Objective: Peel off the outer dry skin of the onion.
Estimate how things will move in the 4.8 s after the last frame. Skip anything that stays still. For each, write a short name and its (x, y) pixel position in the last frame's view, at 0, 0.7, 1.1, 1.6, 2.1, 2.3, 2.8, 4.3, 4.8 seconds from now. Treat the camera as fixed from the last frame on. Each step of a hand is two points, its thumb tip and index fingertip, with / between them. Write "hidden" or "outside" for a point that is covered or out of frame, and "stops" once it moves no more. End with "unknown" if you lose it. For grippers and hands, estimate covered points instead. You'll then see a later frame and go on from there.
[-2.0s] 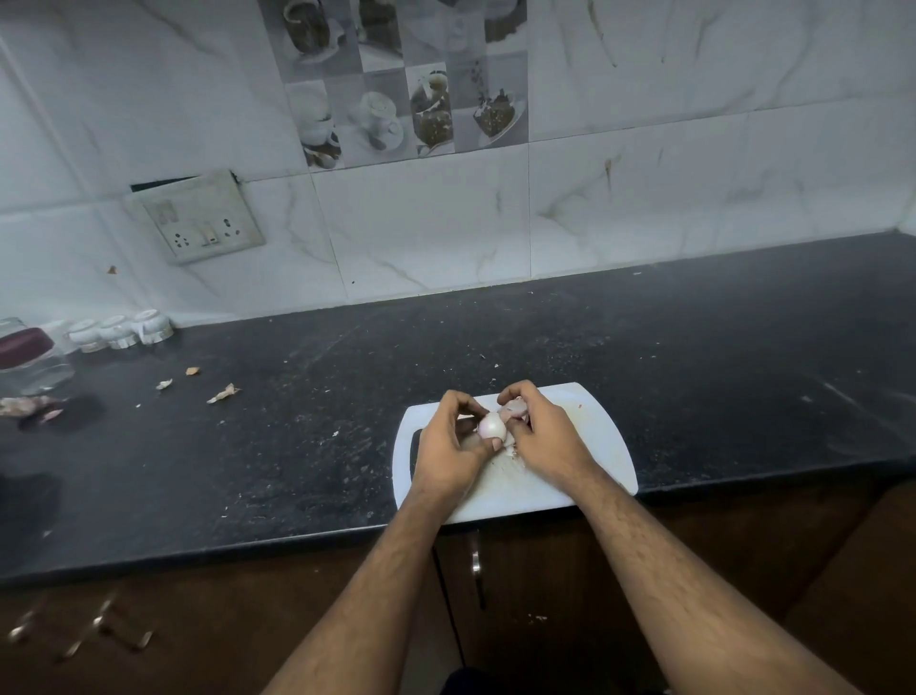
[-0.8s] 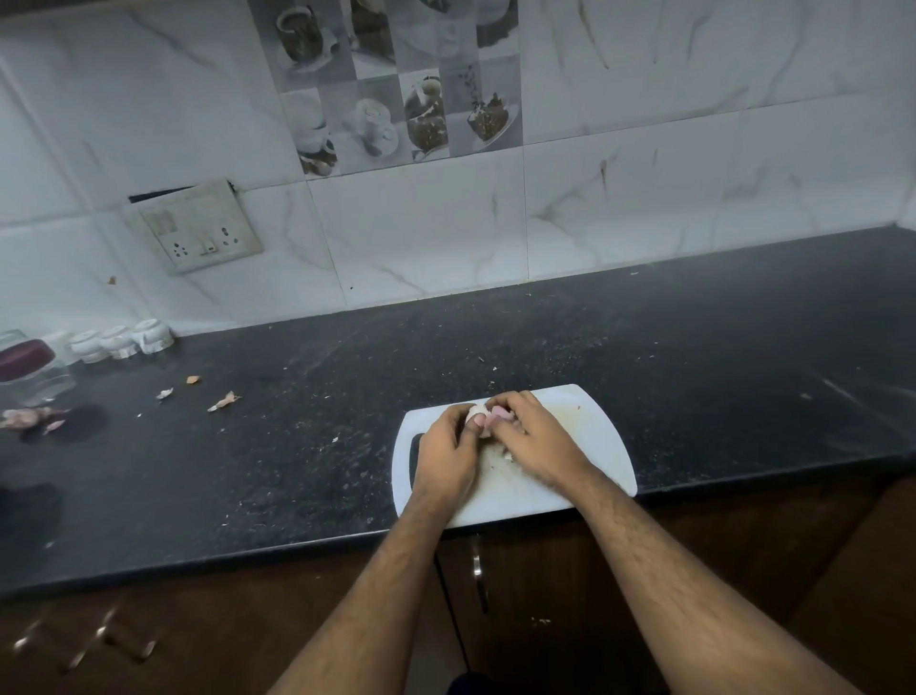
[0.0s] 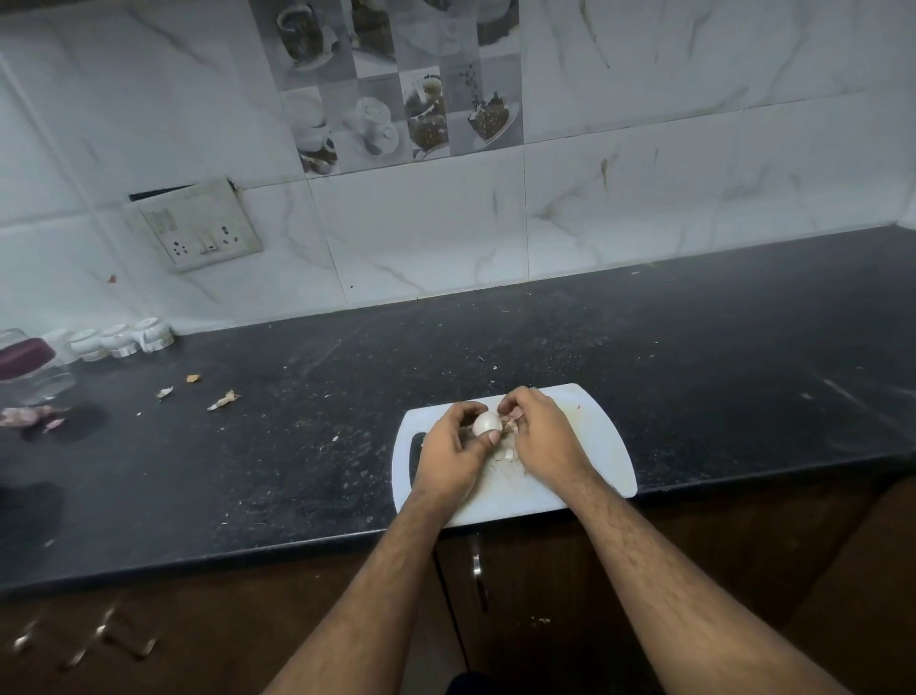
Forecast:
left hand: (495, 433)/(487, 412) (505, 448)/(486, 428) (484, 429)/(480, 405) (483, 417)/(483, 412) (490, 421)/(485, 415) (482, 424)/(481, 411) (487, 422)/(482, 404) (490, 438)/(477, 401) (497, 435)/(478, 398)
right hand: (522, 417)/(500, 415) (510, 419)/(510, 426) (521, 419)/(495, 411) (498, 408)/(504, 428) (505, 405)/(509, 428) (515, 400)/(514, 422) (513, 398)/(505, 407) (523, 423)/(507, 400) (481, 429)/(480, 417)

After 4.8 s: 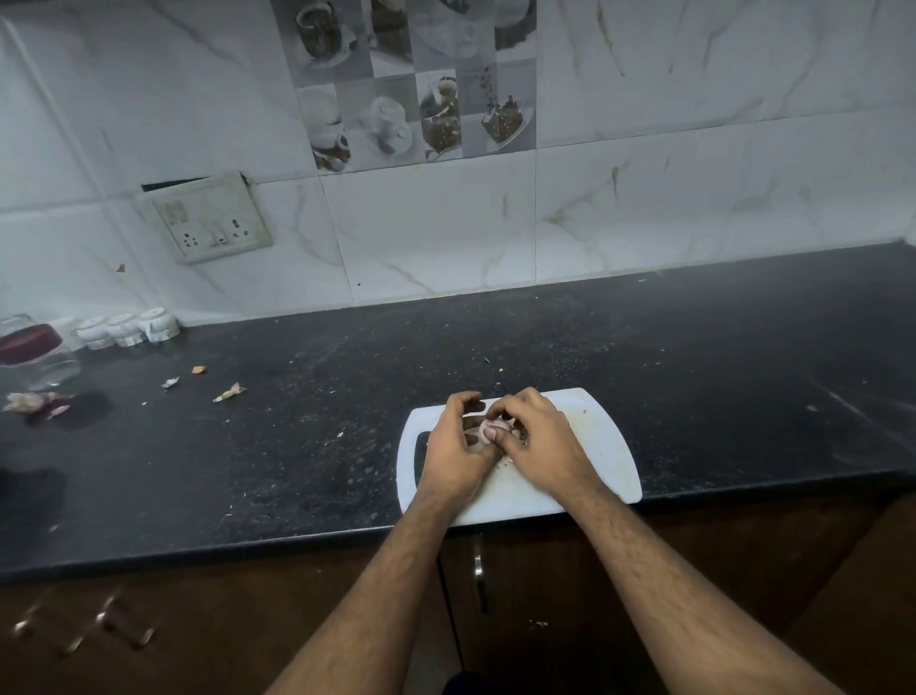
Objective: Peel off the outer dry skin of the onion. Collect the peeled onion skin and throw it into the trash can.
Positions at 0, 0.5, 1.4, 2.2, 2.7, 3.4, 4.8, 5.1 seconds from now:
small onion: (491, 431) (492, 430) (472, 415) (445, 405) (469, 408) (472, 414) (462, 409) (468, 416)
bunch of onion skins: (522, 450) (522, 450) (522, 450) (522, 450) (522, 450) (522, 450) (505, 459) (518, 437)
left hand: (503, 437)/(485, 399) (505, 437)/(502, 412) (475, 411)/(472, 398) (445, 403)/(442, 393) (470, 401)/(472, 398) (474, 410)/(465, 400) (465, 406)/(451, 390) (473, 412)/(467, 400)
right hand: (488, 430)/(487, 418) (506, 418)/(507, 427) (535, 401)/(531, 390) (483, 420)/(476, 397) (556, 377)/(537, 392) (570, 375)/(557, 403) (485, 469)/(486, 464) (501, 427)/(524, 443)

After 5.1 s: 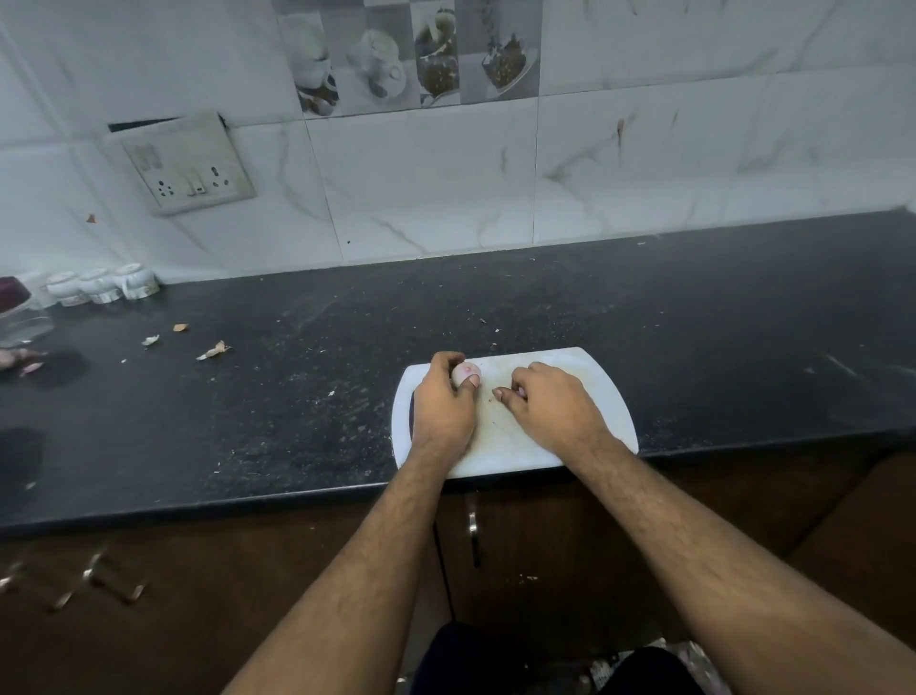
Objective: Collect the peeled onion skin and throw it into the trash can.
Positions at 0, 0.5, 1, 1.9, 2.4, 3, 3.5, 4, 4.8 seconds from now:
left hand: (470, 370)/(463, 359) (498, 380)/(468, 354) (558, 409)/(535, 367) (525, 367)/(556, 382) (504, 331)/(544, 332) (586, 438)/(544, 382) (580, 412)/(548, 358) (557, 406)/(567, 394) (530, 406)/(540, 396)
right hand: (498, 386)/(522, 402) (559, 340)/(575, 384) (577, 339)/(581, 372) (576, 341)/(577, 370) (582, 341)/(587, 366) (580, 343)/(586, 372) (591, 340)/(596, 366) stops

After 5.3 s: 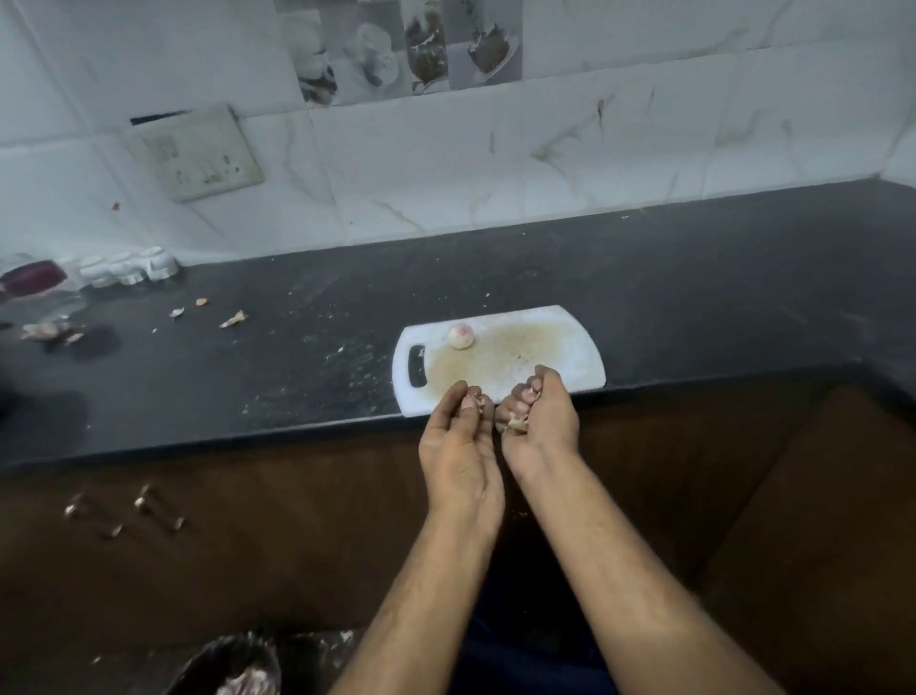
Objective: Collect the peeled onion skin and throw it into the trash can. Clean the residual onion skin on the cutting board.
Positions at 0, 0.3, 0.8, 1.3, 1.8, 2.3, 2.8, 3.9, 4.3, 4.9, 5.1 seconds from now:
bunch of onion skins: (518, 416) (417, 502) (247, 645) (181, 656) (117, 687) hidden hidden hidden hidden hidden hidden
left hand: (475, 404)/(473, 386) (372, 475)/(392, 462) (135, 658)/(203, 596) (68, 692)/(142, 632) outside outside/(115, 669) (131, 674)/(202, 596) (406, 438)/(454, 412) (498, 362)/(494, 346) (485, 375)/(487, 350) (487, 375)/(482, 348)
right hand: (529, 370)/(537, 390) (448, 450)/(419, 462) (250, 614)/(225, 624) (205, 602)/(169, 629) (175, 586)/(152, 644) (206, 576)/(185, 618) (281, 537)/(257, 558) (532, 414)/(498, 404) (529, 331)/(534, 325) (510, 379)/(496, 378) (507, 369)/(498, 368)

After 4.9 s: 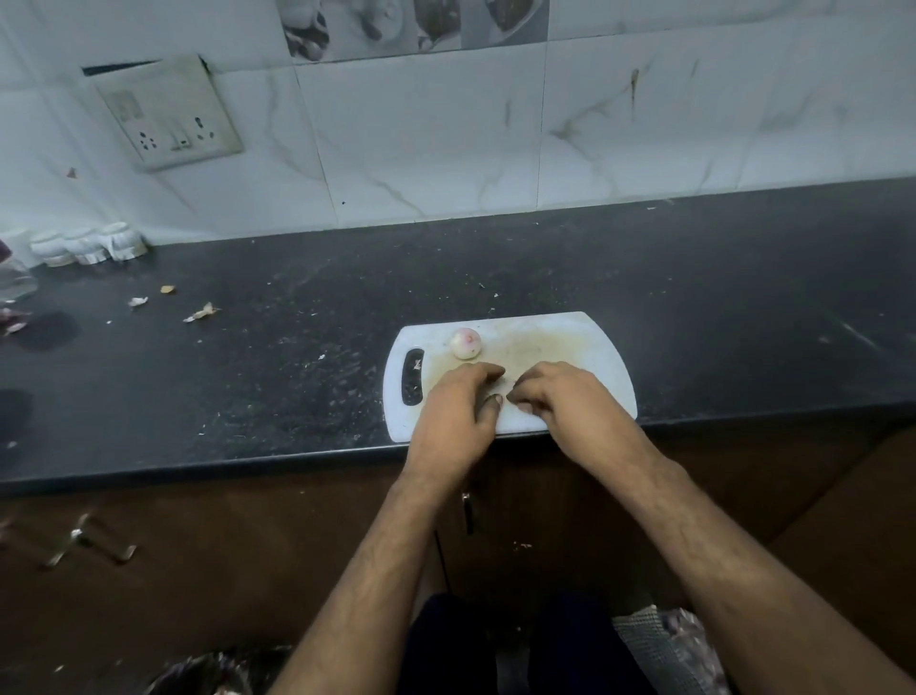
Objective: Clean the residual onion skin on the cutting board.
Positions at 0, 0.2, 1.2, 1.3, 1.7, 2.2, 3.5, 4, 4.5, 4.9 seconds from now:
left hand: (493, 399)/(497, 367) (496, 398)/(491, 365) (501, 389)/(492, 375) (501, 391)/(493, 380) (473, 367)/(477, 371) (248, 559)/(300, 534) outside outside/(204, 649) (251, 572)/(336, 487) (332, 384)/(391, 363)
right hand: (524, 404)/(506, 401) (520, 391)/(510, 390) (539, 384)/(544, 376) (536, 377)/(540, 375) (559, 358)/(552, 367) (356, 558)/(346, 542) (69, 661)/(42, 686) (320, 607)/(316, 575) (462, 485)/(452, 454) (491, 350)/(491, 333)

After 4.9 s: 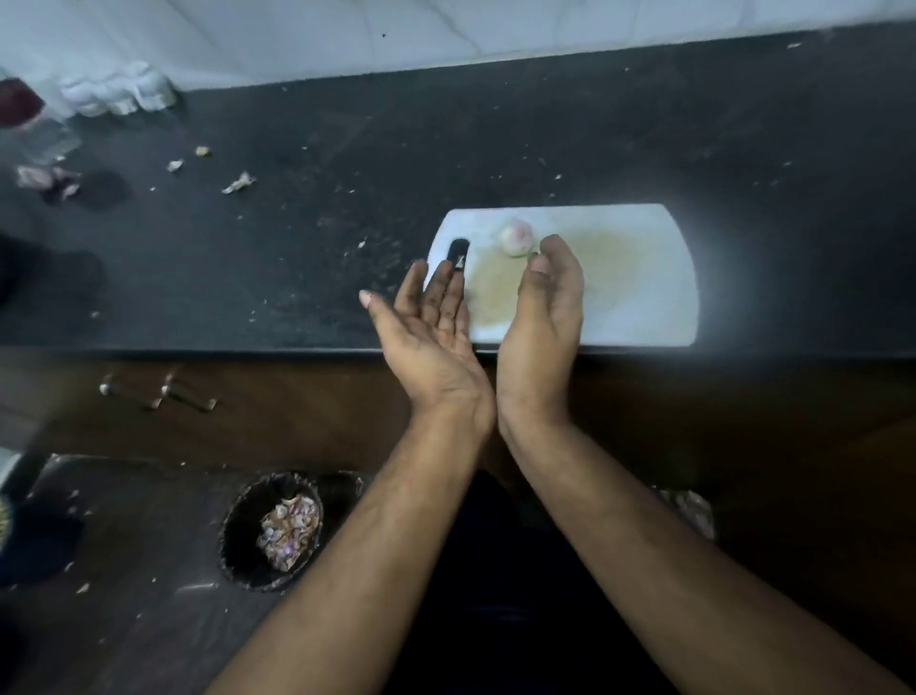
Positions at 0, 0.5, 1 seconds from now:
left hand: (369, 292)/(432, 266) (411, 218)/(466, 216) (485, 256)/(485, 241)
right hand: (542, 265)/(545, 241) (568, 210)/(580, 195) (512, 256)/(513, 220)

